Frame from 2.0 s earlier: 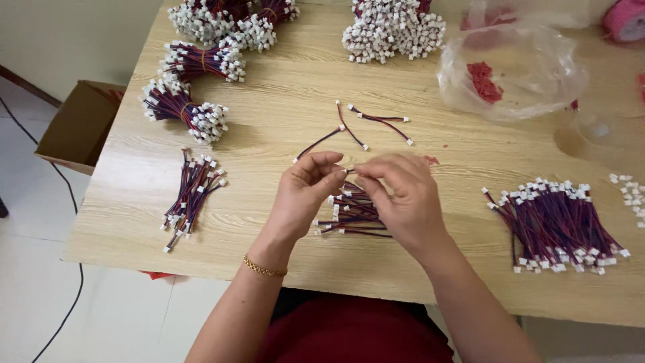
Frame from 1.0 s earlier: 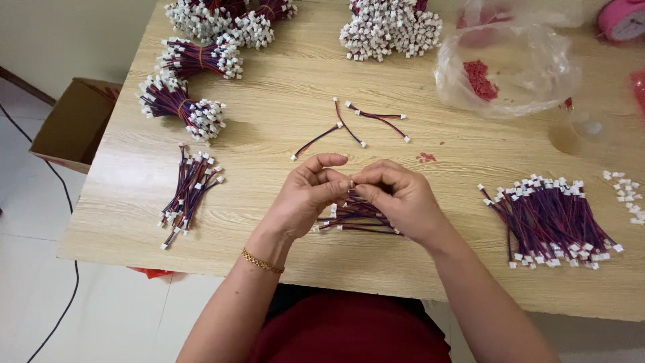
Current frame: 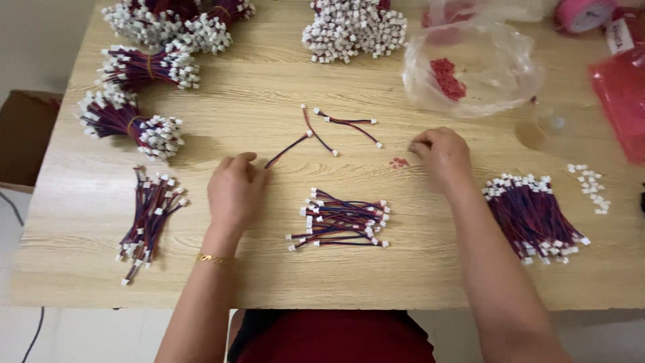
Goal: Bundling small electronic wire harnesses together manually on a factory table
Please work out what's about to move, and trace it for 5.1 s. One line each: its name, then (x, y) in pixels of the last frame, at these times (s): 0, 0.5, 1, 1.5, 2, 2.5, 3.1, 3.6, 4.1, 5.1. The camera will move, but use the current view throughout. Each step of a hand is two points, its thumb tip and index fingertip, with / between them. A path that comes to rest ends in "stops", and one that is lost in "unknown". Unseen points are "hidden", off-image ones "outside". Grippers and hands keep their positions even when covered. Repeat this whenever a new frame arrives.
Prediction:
red and blue wire with white connectors: (287, 148) (275, 150) (320, 187) (322, 195) (321, 197) (322, 195) hidden hidden hidden hidden
red and blue wire with white connectors: (313, 132) (313, 132) (313, 132) (313, 132) (313, 132) (313, 132) (313, 132) (317, 136) (317, 136) (360, 176)
left hand: (262, 174)/(253, 158) (258, 165)/(254, 163) (307, 185)/(310, 176) (322, 194)/(316, 176) (320, 193)/(315, 175) (326, 200)/(323, 181) (290, 140)/(293, 131) (299, 115)/(310, 111) (295, 129)/(294, 125) (319, 196)/(316, 183)
right hand: (412, 145)/(415, 141) (418, 138)/(421, 139) (330, 205)/(329, 189) (327, 200)/(322, 195) (321, 203)/(320, 196) (329, 206)/(322, 195) (401, 170)/(405, 166) (398, 176)/(397, 170) (393, 174)/(397, 173) (332, 207)/(329, 200)

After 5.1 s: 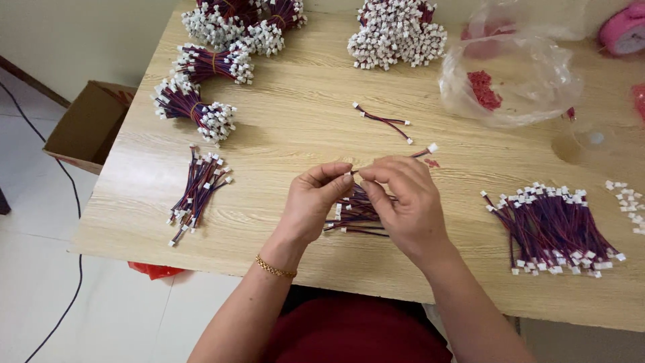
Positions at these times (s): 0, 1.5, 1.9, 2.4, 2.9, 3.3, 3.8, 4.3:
red and blue wire with white connectors: (391, 161) (364, 182) (364, 184) (361, 183) (362, 185) (354, 189) hidden hidden
left hand: (351, 179)/(348, 168) (352, 180)/(350, 169) (356, 183)/(352, 171) (354, 183)/(351, 170) (356, 188)/(350, 171) (355, 196)/(355, 182) (343, 120)/(349, 108) (367, 116)/(364, 113)
right hand: (365, 180)/(363, 172) (366, 181)/(362, 175) (367, 182)/(360, 177) (365, 184)/(360, 176) (366, 194)/(362, 183) (364, 197)/(356, 188) (454, 181)/(452, 169) (441, 173)/(438, 164)

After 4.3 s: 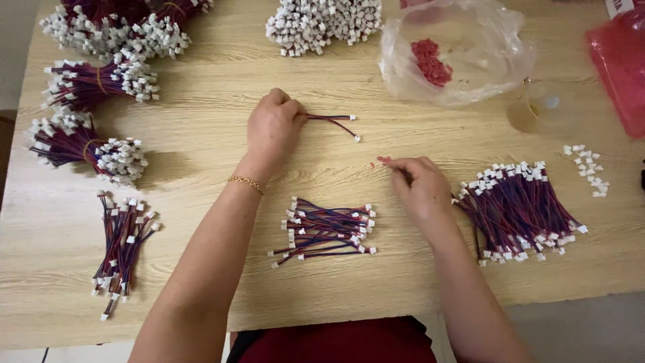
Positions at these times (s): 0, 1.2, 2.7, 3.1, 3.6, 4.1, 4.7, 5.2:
red and blue wire with white connectors: (335, 122) (297, 206) (315, 228) (314, 230) (297, 225) (303, 224) (307, 221) (325, 195)
left hand: (304, 117)/(300, 114) (278, 206)/(278, 194) (291, 219)/(281, 200) (296, 227)/(284, 204) (291, 226)/(284, 204) (295, 230)/(288, 210) (297, 236)/(292, 208) (276, 178)/(276, 164)
right hand: (395, 172)/(390, 163) (325, 209)/(332, 208) (302, 231)/(297, 227) (299, 234)/(295, 228) (292, 237)/(290, 226) (296, 240)/(293, 230) (296, 244)/(290, 234) (390, 170)/(388, 163)

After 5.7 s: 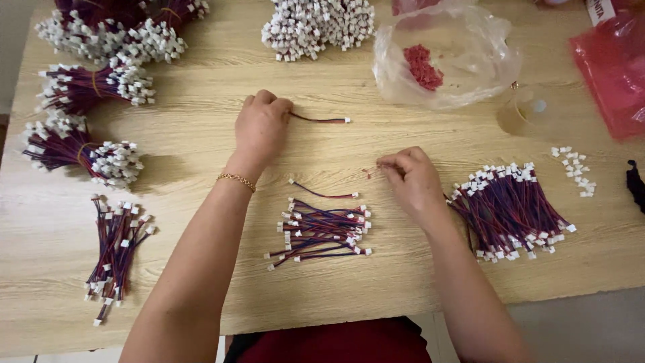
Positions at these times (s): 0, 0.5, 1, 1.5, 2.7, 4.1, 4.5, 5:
red and blue wire with white connectors: (317, 120) (303, 107) (302, 176) (289, 198) (290, 221) (270, 215) (276, 213) (285, 217)
left hand: (284, 113)/(288, 109) (277, 133)/(275, 126) (263, 192)/(265, 186) (253, 202)/(261, 195) (255, 213)/(255, 196) (269, 210)/(266, 199) (275, 216)/(272, 203) (282, 218)/(277, 200)
right hand: (385, 168)/(381, 162) (365, 181)/(372, 174) (365, 185)/(371, 184) (327, 217)/(318, 206) (337, 212)/(324, 204) (271, 228)/(262, 224) (273, 233)/(270, 228) (289, 234)/(283, 225)

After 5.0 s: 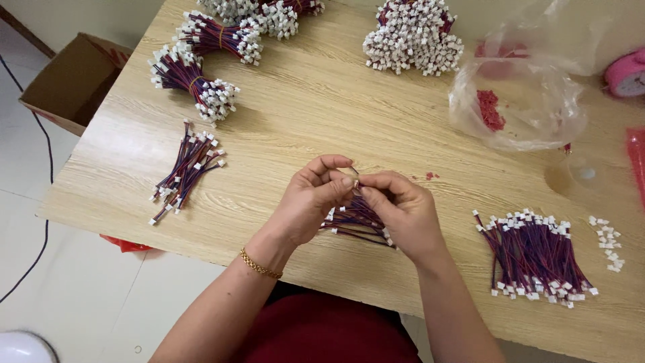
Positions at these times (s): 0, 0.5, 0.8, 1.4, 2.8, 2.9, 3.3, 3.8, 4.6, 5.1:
bunch of red and blue wires with white connectors: (357, 217) (357, 217) (352, 212) (371, 206) (367, 210) (366, 204) (373, 184) (363, 200) (350, 283) (343, 288)
left hand: (352, 179)/(350, 164) (354, 178)/(354, 164) (323, 180)/(324, 169) (319, 203)/(312, 181) (408, 220)/(405, 166) (414, 211)/(415, 150) (394, 173)/(390, 119) (383, 221)/(383, 215) (367, 281)/(385, 276) (367, 274)/(374, 279)
right hand: (357, 190)/(356, 181) (347, 193)/(353, 168) (345, 241)/(361, 193) (362, 213)/(372, 207) (357, 173)/(366, 146) (364, 169)/(367, 145) (369, 158)/(390, 127) (354, 169)/(376, 128) (359, 206)/(311, 226) (346, 224)/(302, 235)

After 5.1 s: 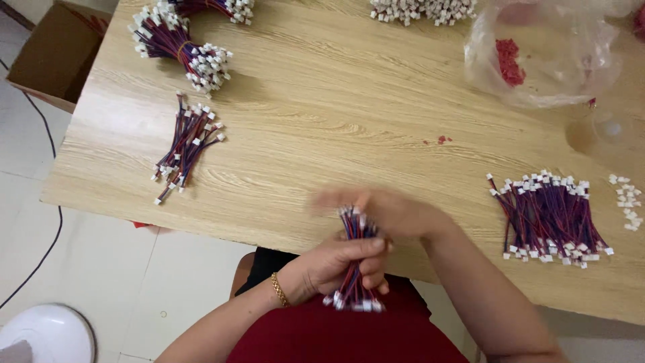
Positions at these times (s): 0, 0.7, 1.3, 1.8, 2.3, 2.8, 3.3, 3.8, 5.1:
bunch of red and blue wires with white connectors: (357, 258) (353, 256) (350, 254) (206, 149) (231, 170) (199, 184) (253, 179) (271, 166) (271, 169)
smaller bunch of red and blue wires with white connectors: (187, 146) (187, 146) (187, 146) (187, 146) (256, 143) (289, 180) (362, 120) (335, 141) (370, 117)
left hand: (382, 245)/(389, 250) (373, 250)/(375, 261) (382, 247)/(389, 258) (228, 150)/(217, 152) (239, 174)/(236, 167) (234, 172)/(233, 173) (265, 154)/(276, 148) (282, 140)/(288, 135) (286, 143)/(292, 141)
right hand: (362, 198)/(314, 208) (358, 222)/(335, 209) (344, 222)/(325, 206) (381, 164)/(367, 153) (284, 185)/(277, 152) (294, 193)/(292, 173) (355, 117)/(355, 113) (319, 152)/(328, 143) (362, 95)/(362, 96)

